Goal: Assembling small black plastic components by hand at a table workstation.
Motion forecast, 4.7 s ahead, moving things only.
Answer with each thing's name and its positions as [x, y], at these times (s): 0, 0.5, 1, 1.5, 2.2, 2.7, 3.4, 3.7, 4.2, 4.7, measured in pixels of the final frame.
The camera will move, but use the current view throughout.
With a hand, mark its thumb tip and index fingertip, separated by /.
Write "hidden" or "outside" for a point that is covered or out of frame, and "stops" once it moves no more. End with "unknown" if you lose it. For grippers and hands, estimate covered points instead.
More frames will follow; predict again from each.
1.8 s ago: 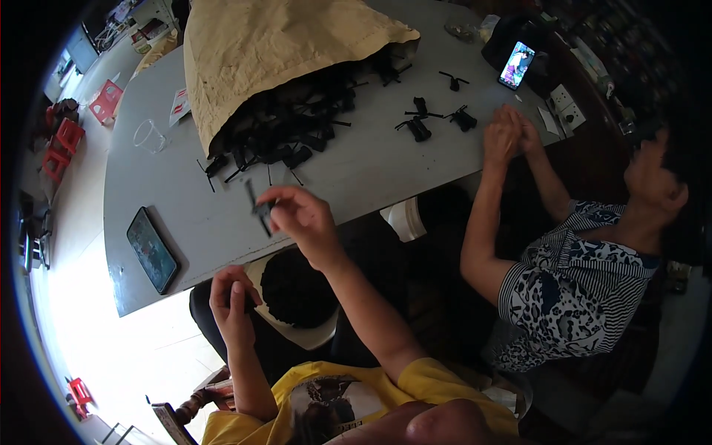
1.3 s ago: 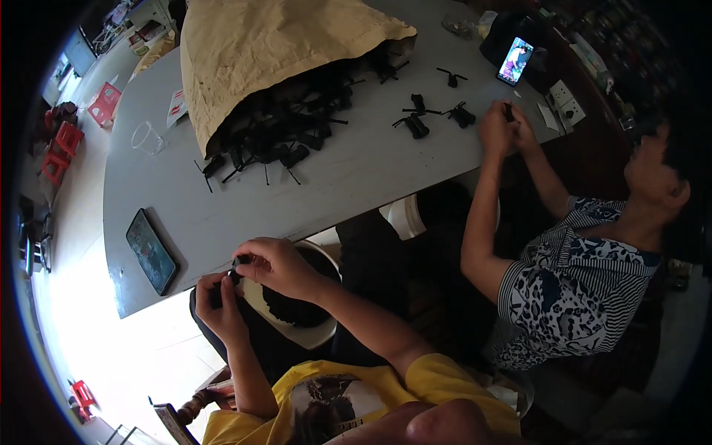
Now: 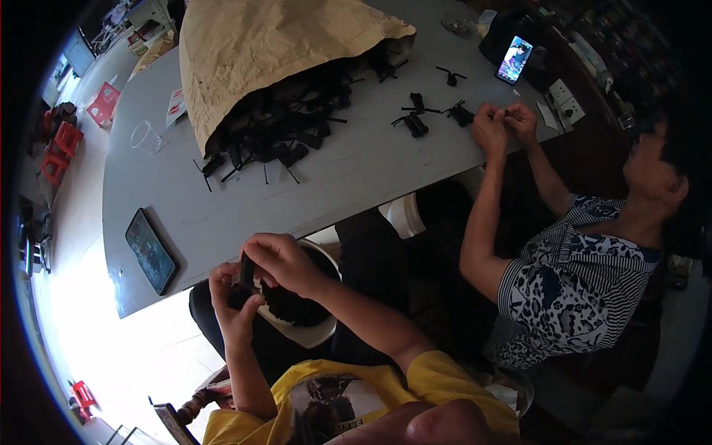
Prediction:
black plastic part with stems: [247, 270] [240, 273] [247, 285] hidden hidden hidden hidden hidden hidden hidden
black plastic part with stems: [294, 156] [294, 156] [294, 156] [293, 175] [233, 250] [242, 282] [239, 283] [237, 283] [235, 283] [243, 276]
left hand: [256, 295]/[232, 266] [241, 283]/[233, 268] [245, 287]/[250, 282] [273, 297]/[266, 270] [232, 268]/[229, 245] [261, 289]/[241, 264] [236, 286]/[235, 277] [233, 285]/[230, 278] [238, 294]/[232, 275] [251, 285]/[239, 270]
right hand: [244, 256]/[244, 265] [237, 278]/[237, 261] [275, 216]/[275, 208] [283, 194]/[285, 178] [243, 273]/[245, 267] [244, 271]/[249, 267] [239, 281]/[252, 277] [239, 285]/[249, 279] [242, 273]/[251, 270] [243, 269]/[252, 260]

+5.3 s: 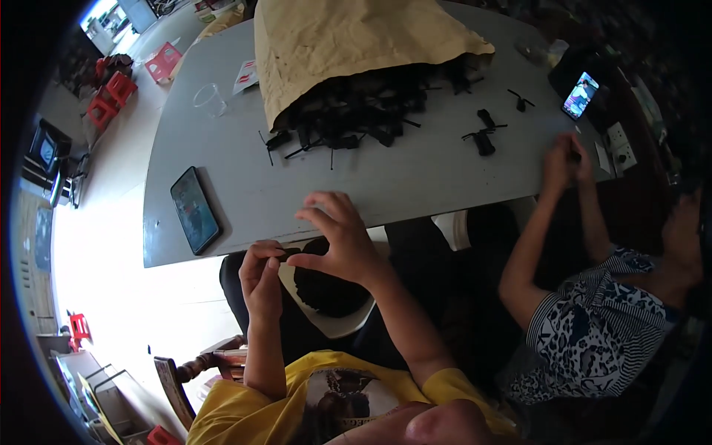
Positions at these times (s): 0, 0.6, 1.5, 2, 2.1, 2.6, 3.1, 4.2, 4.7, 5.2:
black plastic part with stems: [288, 255] [273, 277] hidden hidden hidden hidden hidden hidden hidden hidden
black plastic part with stems: [345, 142] [343, 146] [284, 241] [298, 247] [277, 252] [276, 251] [274, 251] hidden hidden [270, 249]
left hand: [276, 259]/[278, 256] [265, 252]/[272, 266] [278, 253]/[274, 237] [273, 255]/[278, 242] [274, 258]/[279, 244] [265, 253]/[271, 245] [276, 252]/[263, 238] [267, 251]/[268, 247] [272, 256]/[271, 255] [251, 239]/[264, 226]
right hand: [291, 254]/[303, 218] [335, 178]/[337, 144] [289, 225]/[287, 222] [280, 249]/[296, 250] [282, 246]/[294, 252] [272, 254]/[287, 249] [269, 261]/[284, 251] [273, 256]/[270, 249] [279, 262]/[275, 249] [321, 144]/[336, 131]

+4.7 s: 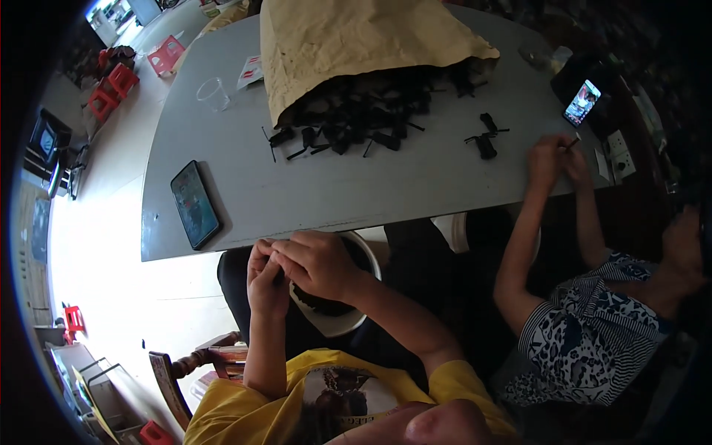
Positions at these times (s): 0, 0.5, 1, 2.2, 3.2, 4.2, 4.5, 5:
black plastic part with stems: hidden [271, 246] [269, 217] [262, 209] [254, 217] [262, 217] hidden hidden
black plastic part with stems: [308, 137] [308, 137] [308, 135] [269, 171] [258, 192] [258, 185] hidden hidden
left hand: [274, 253]/[274, 252] [254, 235]/[268, 222] [264, 191]/[272, 191] [246, 185]/[256, 167] [239, 198]/[250, 173] [254, 188]/[265, 176] [273, 207]/[270, 185] [278, 210]/[269, 198]
right hand: [282, 259]/[278, 246] [327, 143]/[342, 130] [315, 141]/[320, 135] [286, 193]/[293, 190] [273, 197]/[283, 211] [273, 186]/[284, 191] [274, 201]/[278, 192] [274, 202]/[282, 198]

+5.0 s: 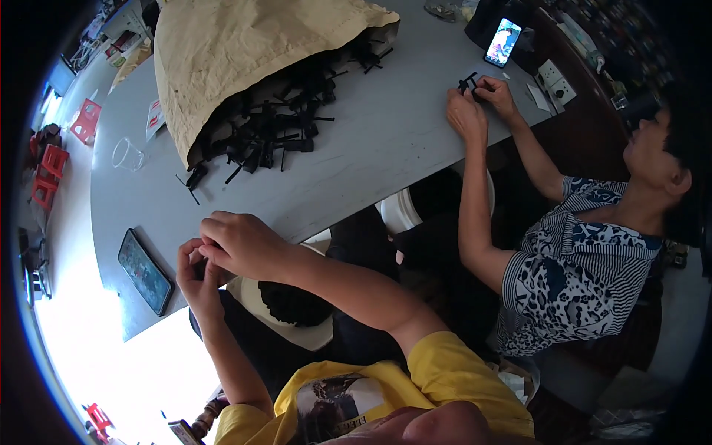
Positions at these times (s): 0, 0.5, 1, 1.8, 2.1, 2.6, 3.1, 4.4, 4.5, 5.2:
black plastic part with stems: hidden hidden [207, 275] [193, 283] hidden hidden hidden hidden hidden hidden
black plastic part with stems: hidden hidden [213, 252] [198, 250] [204, 252] hidden hidden hidden hidden hidden
left hand: [214, 253]/[203, 244] [193, 259]/[191, 260] [229, 266]/[203, 236] [200, 261]/[185, 251] [188, 269]/[189, 256] [268, 307]/[266, 282] [239, 251]/[240, 231] [221, 241]/[212, 234] stops
right hand: [206, 249]/[211, 242] [198, 264]/[201, 254] [202, 229]/[212, 237] [192, 249]/[204, 238] [191, 259]/[208, 254] [258, 180]/[255, 168] [240, 185]/[232, 176] [215, 233]/[219, 227] stops

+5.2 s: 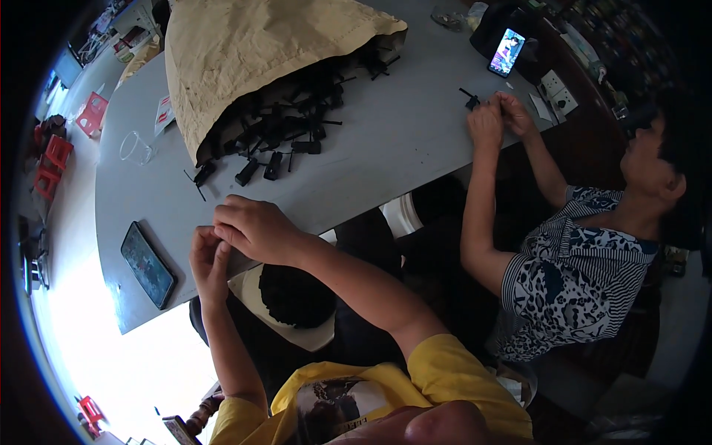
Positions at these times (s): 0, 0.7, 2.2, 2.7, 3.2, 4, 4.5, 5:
black plastic part with stems: [274, 166] [274, 166] [250, 179] [223, 240] [221, 242] [209, 243] [215, 237] [222, 232]
black plastic part with stems: [247, 171] [247, 171] [235, 193] [241, 187] stops
left hand: [229, 241]/[220, 233] [232, 244]/[220, 226] [205, 232]/[205, 217] [197, 240]/[204, 239] [207, 246]/[213, 248] [205, 244]/[207, 232] [211, 238]/[209, 235] [209, 240]/[208, 238]
right hand: [221, 228]/[226, 226] [220, 220]/[230, 212] [245, 179]/[243, 169] [224, 222]/[225, 216] [220, 224]/[223, 223] [217, 238]/[222, 230] [215, 238]/[218, 230] [209, 241]/[217, 238]

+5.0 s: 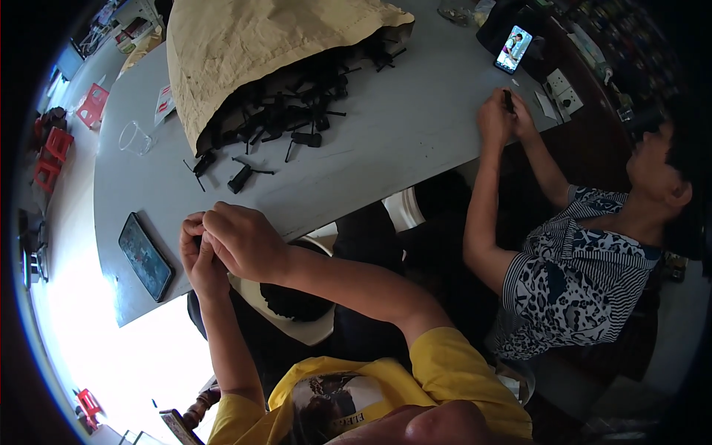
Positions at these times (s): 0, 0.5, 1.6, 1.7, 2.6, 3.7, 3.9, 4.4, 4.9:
black plastic part with stems: hidden [220, 247] [197, 243] [196, 242] hidden hidden hidden hidden hidden
black plastic part with stems: [239, 178] [239, 178] [239, 178] [239, 178] [201, 219] [207, 224] [195, 230] [189, 232] hidden
left hand: [207, 231]/[207, 230] [247, 243]/[215, 205] [202, 231]/[207, 221] [203, 230]/[209, 220] [190, 227]/[192, 200] [232, 224]/[222, 206] [226, 228]/[219, 211] stops
right hand: [208, 233]/[215, 230] [223, 193]/[224, 208] [231, 194]/[236, 183] [252, 173]/[250, 160] [225, 209]/[225, 204] [246, 202]/[238, 196] [235, 182]/[223, 198] [221, 208]/[214, 204] [216, 229]/[211, 216]

